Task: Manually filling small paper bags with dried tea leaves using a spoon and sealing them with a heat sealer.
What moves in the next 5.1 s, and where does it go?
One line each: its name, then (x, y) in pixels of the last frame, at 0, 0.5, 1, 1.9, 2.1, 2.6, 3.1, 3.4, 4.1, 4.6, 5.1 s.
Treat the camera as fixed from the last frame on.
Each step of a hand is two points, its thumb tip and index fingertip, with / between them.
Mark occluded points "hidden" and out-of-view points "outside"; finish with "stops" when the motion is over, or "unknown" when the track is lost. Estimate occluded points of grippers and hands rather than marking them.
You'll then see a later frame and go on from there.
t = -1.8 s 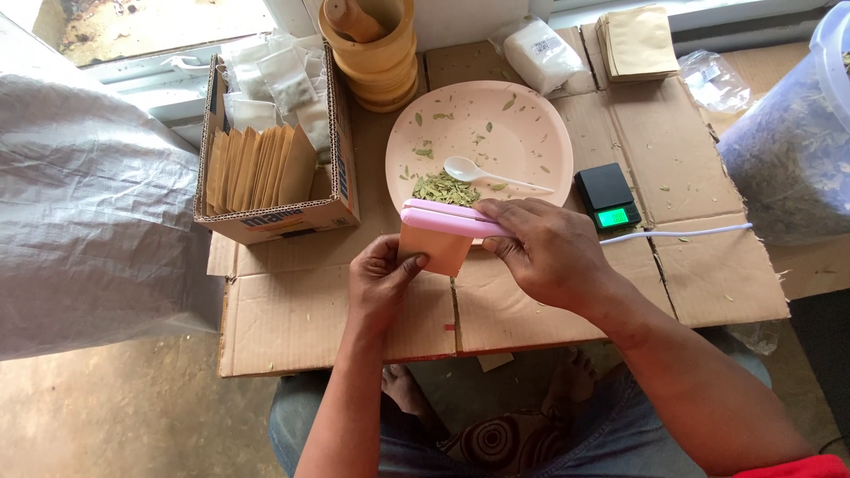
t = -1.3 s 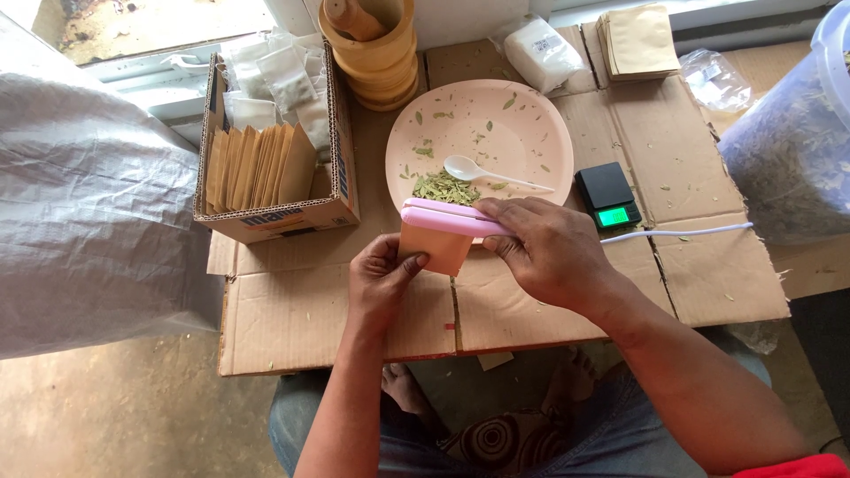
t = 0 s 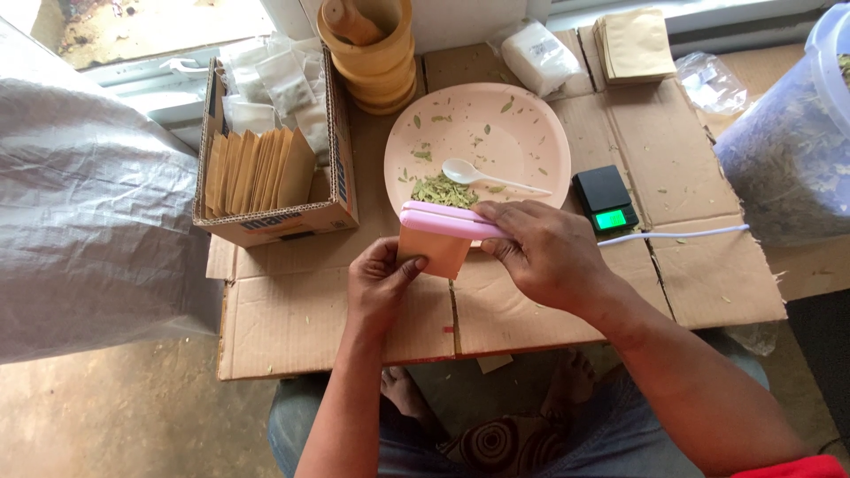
pink heat sealer: (477, 224) (477, 224) (477, 225) (646, 149) (638, 148) (650, 156) stops
brown paper pouch: (433, 247) (434, 246) (434, 247) (423, 231) (412, 223) (443, 194) (464, 218) (469, 195) (256, 150) (258, 156) (282, 163)
left hand: (425, 259)/(415, 243) (424, 258)/(415, 241) (425, 259)/(414, 241) (414, 253)/(404, 234) (408, 246)/(397, 229) (454, 219)/(438, 210) (441, 191)/(438, 156) (442, 183)/(449, 160) (242, 161)/(246, 138) (260, 162)/(262, 134) (289, 185)/(277, 170)
right hand: (478, 237)/(473, 204) (478, 239)/(472, 208) (478, 240)/(473, 205) (644, 163)/(661, 148) (634, 147)/(665, 113) (476, 211)/(476, 184) (497, 199)/(482, 181) (503, 175)/(505, 141) (472, 259)/(468, 234) stops

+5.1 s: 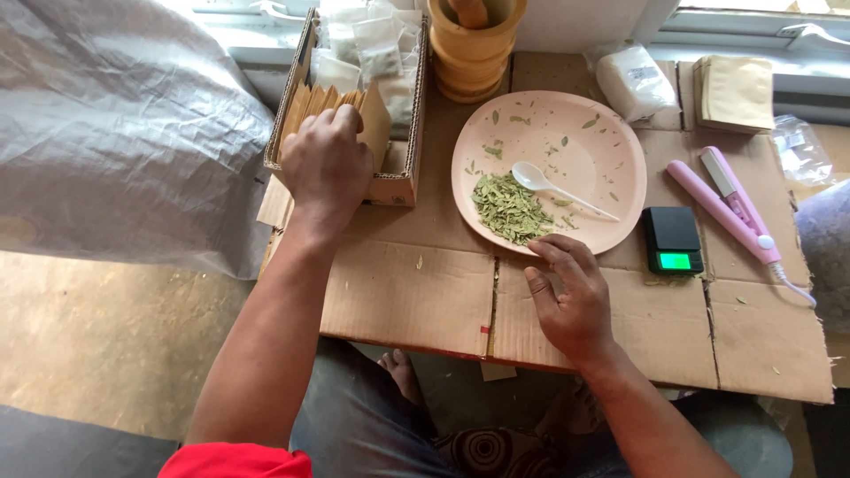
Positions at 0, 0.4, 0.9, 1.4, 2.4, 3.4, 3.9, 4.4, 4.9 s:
white filled tea bag: hidden hidden hidden hidden hidden hidden hidden (394, 35) (434, 63)
left hand: (358, 150)/(354, 132) (364, 148)/(356, 140) (362, 108)/(369, 101) (363, 112)/(387, 105) (388, 85)/(406, 72) (392, 88)/(400, 64) (378, 51)/(408, 50) (378, 2)/(390, 5) (430, 26)/(437, 6)
right hand: (531, 266)/(531, 242) (533, 264)/(531, 244) (533, 266)/(534, 245) (535, 262)/(536, 241) (538, 260)/(538, 243) (539, 259)/(537, 245) (538, 259)/(536, 244) (539, 258)/(537, 244) (545, 248)/(548, 228)

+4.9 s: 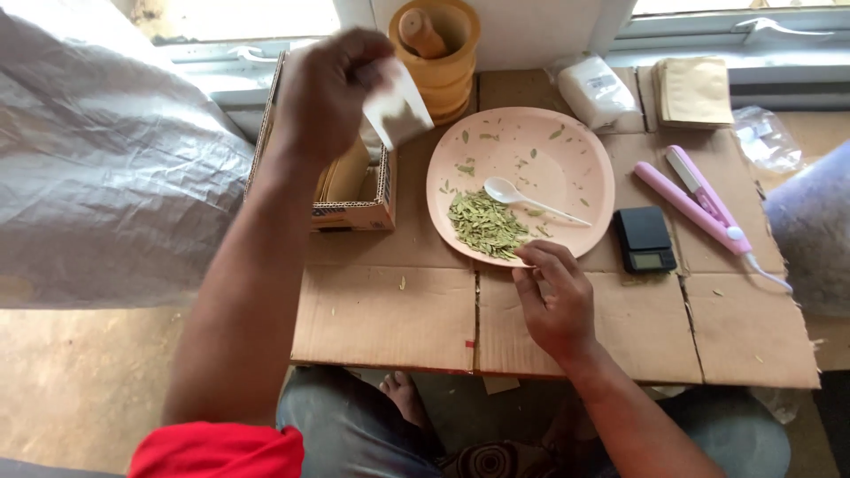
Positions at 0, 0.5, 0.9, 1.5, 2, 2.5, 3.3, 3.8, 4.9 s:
white filled tea bag: (396, 104) (504, 229) (513, 211) (513, 229) (487, 224) (486, 231) stops
left hand: (389, 71)/(394, 53) (509, 211)/(511, 184) (509, 234)/(492, 182) (518, 242)/(506, 222) (491, 226)/(486, 225) (484, 232)/(480, 233) stops
right hand: (518, 269)/(519, 250) (523, 240)/(544, 199) (535, 225)/(542, 201) (545, 230)/(554, 206) (649, 276)/(674, 257) (652, 276)/(665, 269) (619, 274)/(675, 235) (615, 276)/(680, 233) (612, 276)/(682, 233)

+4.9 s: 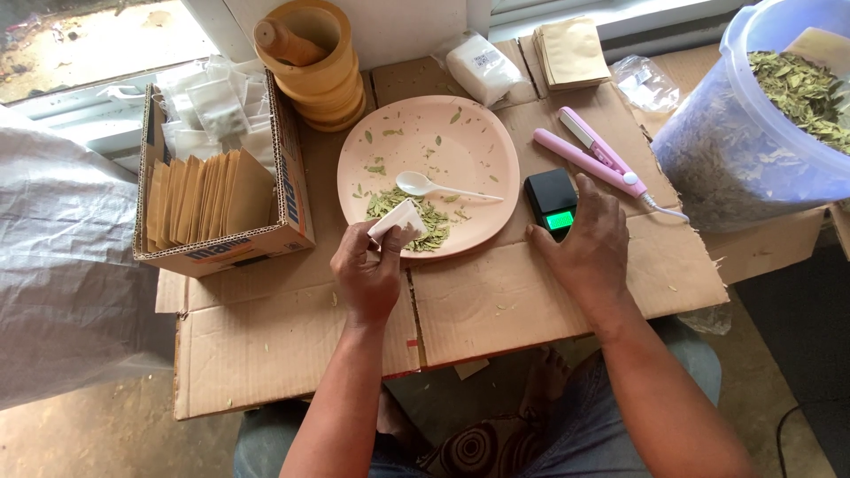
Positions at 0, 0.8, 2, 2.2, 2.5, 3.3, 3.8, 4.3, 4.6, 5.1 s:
white filled tea bag: (397, 223) (399, 225) (549, 171) (549, 175) stops
left hand: (394, 224)/(391, 228) (394, 226)/(390, 230) (399, 243)/(395, 231) stops
right hand: (533, 232)/(581, 175) (523, 275)/(530, 269) (566, 167)/(564, 135) (569, 170)/(569, 142) (590, 166)/(592, 147) (483, 282)/(480, 272) (482, 281)/(480, 273) (537, 208)/(533, 214) (553, 143)/(546, 134) (543, 148)/(539, 147)

